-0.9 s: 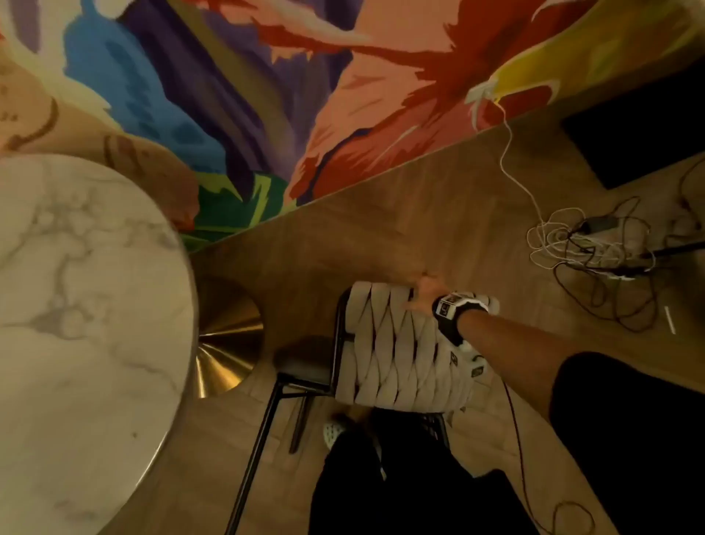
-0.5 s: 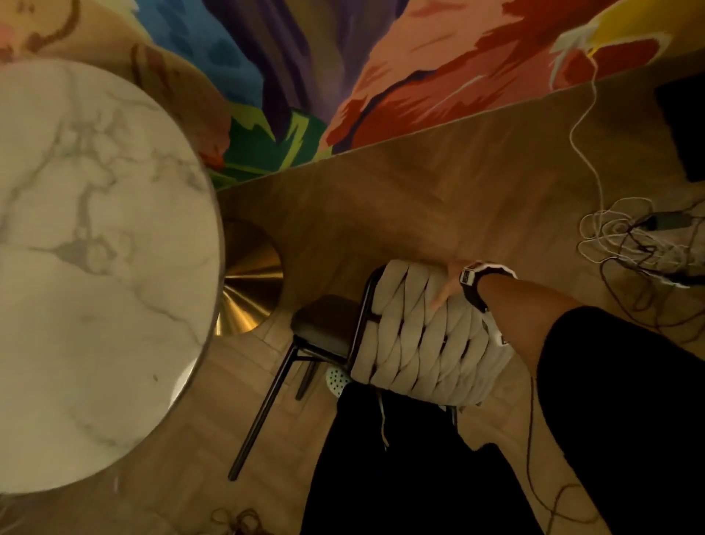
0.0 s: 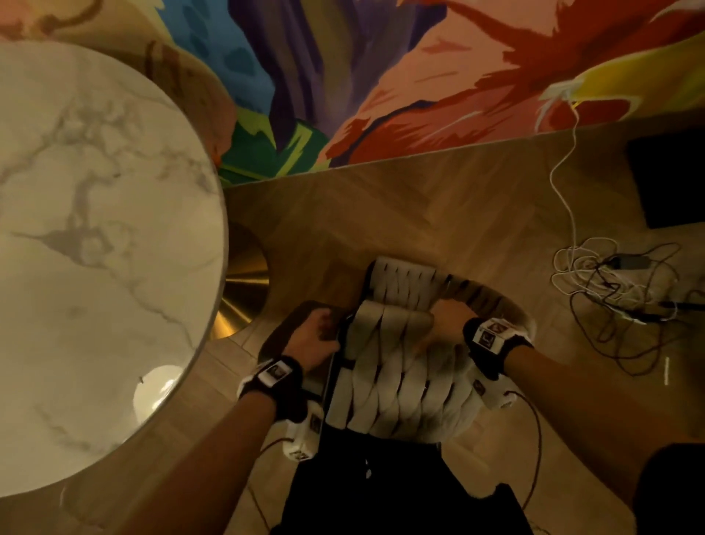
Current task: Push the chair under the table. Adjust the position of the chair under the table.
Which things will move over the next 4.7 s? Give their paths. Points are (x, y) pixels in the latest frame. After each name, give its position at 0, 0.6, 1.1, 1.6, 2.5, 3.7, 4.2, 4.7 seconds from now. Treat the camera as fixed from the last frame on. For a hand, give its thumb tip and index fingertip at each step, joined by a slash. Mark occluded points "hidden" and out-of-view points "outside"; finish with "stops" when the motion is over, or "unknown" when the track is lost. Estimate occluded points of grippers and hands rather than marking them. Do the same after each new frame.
grey woven-back chair: (397, 347) (412, 222) (395, 273) (393, 287) (372, 250) (335, 216) (332, 238) (331, 236)
left hand: (341, 348)/(334, 319) (352, 309)/(357, 310) (342, 416)/(342, 414) (316, 417)/(324, 418) (335, 403)/(324, 370) (285, 336)/(273, 338) (280, 360)/(278, 360) (279, 354)/(277, 355)
right hand: (408, 352)/(430, 341) (433, 316)/(450, 296) (400, 427)/(397, 385) (447, 394)/(445, 399) (467, 302)/(471, 301) (428, 270)/(446, 258) (421, 295)/(432, 284) (417, 290)/(428, 280)

